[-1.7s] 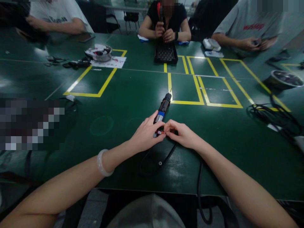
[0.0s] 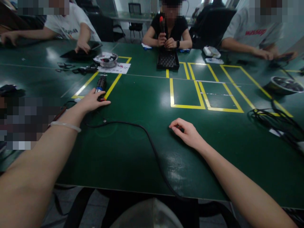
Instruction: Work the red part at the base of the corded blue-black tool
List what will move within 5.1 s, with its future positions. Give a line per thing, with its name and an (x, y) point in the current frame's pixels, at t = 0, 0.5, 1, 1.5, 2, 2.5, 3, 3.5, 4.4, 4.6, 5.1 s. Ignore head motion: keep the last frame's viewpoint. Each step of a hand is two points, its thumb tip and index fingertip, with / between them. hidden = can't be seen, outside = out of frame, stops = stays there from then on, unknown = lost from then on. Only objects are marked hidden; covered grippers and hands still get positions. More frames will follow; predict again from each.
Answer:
corded blue-black electric screwdriver: (100, 89) (106, 93) (146, 112) (161, 116) (161, 117) (161, 116) (161, 116) (161, 117) (161, 116) (161, 116) (145, 108)
left hand: (111, 101)/(105, 93) (111, 102)/(111, 97) (152, 127)/(152, 119) (164, 134)/(165, 123) (164, 138)/(166, 122) (165, 138)/(164, 120) (165, 138)/(165, 120) (165, 138)/(165, 120) (164, 135)/(164, 127) (163, 135)/(164, 127) (147, 124)/(147, 118)
right hand: (173, 128)/(171, 129) (172, 128)/(169, 128) (170, 131)/(166, 126) (166, 134)/(167, 132) (168, 127)/(170, 131) (167, 136)/(167, 134) (168, 136)/(167, 133) (168, 137)/(167, 134) (170, 138)/(165, 131) (170, 137)/(165, 131) (175, 127)/(173, 122)

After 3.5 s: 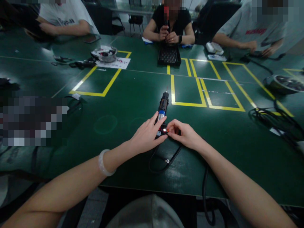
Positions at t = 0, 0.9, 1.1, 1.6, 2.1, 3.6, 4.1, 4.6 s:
corded blue-black electric screwdriver: (162, 114) (162, 114) (161, 113) (145, 105) hidden (129, 99) (164, 112) (164, 112)
left hand: (165, 136)/(165, 117) (164, 133)/(165, 125) (163, 133)/(164, 125) (147, 122)/(148, 115) unknown
right hand: (168, 134)/(168, 132) (170, 136)/(165, 129) (171, 135)/(166, 128) (176, 125)/(174, 120) (175, 124)/(173, 121) (171, 127)/(167, 126) (167, 130)/(167, 126) (169, 124)/(172, 128)

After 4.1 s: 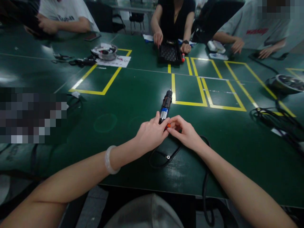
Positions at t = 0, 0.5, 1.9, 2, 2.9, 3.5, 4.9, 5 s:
corded blue-black electric screwdriver: (164, 111) (164, 111) (164, 111) (164, 111) (164, 111) (135, 99) (103, 87) (108, 90)
left hand: (168, 129)/(169, 118) (163, 132)/(165, 119) (164, 131)/(165, 119) (164, 131)/(166, 119) (170, 130)/(167, 119) (141, 112)/(138, 104) (112, 96)/(108, 92) (117, 100)/(113, 96)
right hand: (168, 129)/(168, 125) (170, 123)/(172, 128) (171, 129)/(168, 130) (171, 129)/(169, 130) (172, 130)/(168, 125) (178, 122)/(175, 118) (175, 124)/(172, 122) (175, 123)/(172, 121)

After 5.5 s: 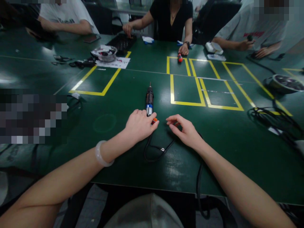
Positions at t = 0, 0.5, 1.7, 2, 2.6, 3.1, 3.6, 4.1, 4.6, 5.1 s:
corded blue-black electric screwdriver: (150, 107) (160, 111) (160, 111) (159, 111) (159, 111) (159, 112) (158, 111) (130, 98) (98, 84) (97, 83)
left hand: (158, 121)/(153, 116) (166, 129)/(165, 118) (165, 134)/(165, 119) (165, 134)/(165, 120) (165, 134)/(165, 120) (166, 133)/(166, 119) (165, 128)/(162, 120) (137, 112)/(134, 105) (106, 94)/(101, 88) (107, 94)/(100, 86)
right hand: (171, 126)/(166, 122) (169, 130)/(163, 126) (167, 129)/(168, 127) (166, 129)/(167, 125) (168, 129)/(168, 126) (172, 131)/(165, 125) (172, 129)/(167, 124) (178, 121)/(173, 117) (177, 122)/(173, 118) (176, 122)/(172, 119)

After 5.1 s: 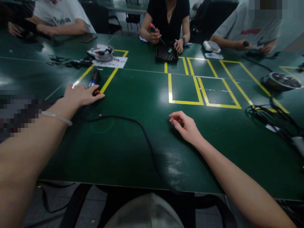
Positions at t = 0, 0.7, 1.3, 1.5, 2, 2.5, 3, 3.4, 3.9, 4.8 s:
corded blue-black electric screwdriver: (93, 83) (96, 85) (147, 106) (161, 111) (164, 112) (164, 112) (163, 112) (163, 112) (164, 112) (160, 112)
left hand: (105, 94)/(97, 86) (105, 95)/(101, 91) (153, 121)/(152, 114) (164, 128)/(164, 119) (164, 134)/(165, 115) (162, 133)/(163, 115) (162, 133)/(163, 115) (162, 133)/(163, 115) (166, 134)/(168, 117) (165, 130)/(164, 119)
right hand: (174, 122)/(170, 118) (172, 123)/(167, 120) (170, 125)/(164, 120) (167, 128)/(163, 124) (167, 125)/(170, 126) (168, 123)/(171, 126) (167, 130)/(167, 128) (167, 133)/(168, 129) (167, 132)/(169, 129) (174, 123)/(172, 120)

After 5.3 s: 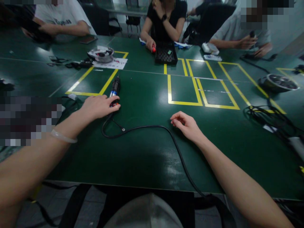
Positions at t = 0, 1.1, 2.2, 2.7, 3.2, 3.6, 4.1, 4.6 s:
corded blue-black electric screwdriver: (114, 94) (100, 88) (164, 114) stops
left hand: (122, 106)/(118, 98) (108, 98)/(105, 93) (166, 132)/(166, 115) (165, 137)/(166, 118) stops
right hand: (173, 121)/(172, 120) (172, 122)/(170, 119) (166, 130)/(164, 129) (167, 126)/(169, 127) (166, 126)/(169, 127) (166, 126)/(169, 127) (165, 131)/(166, 129) (164, 132)/(166, 129)

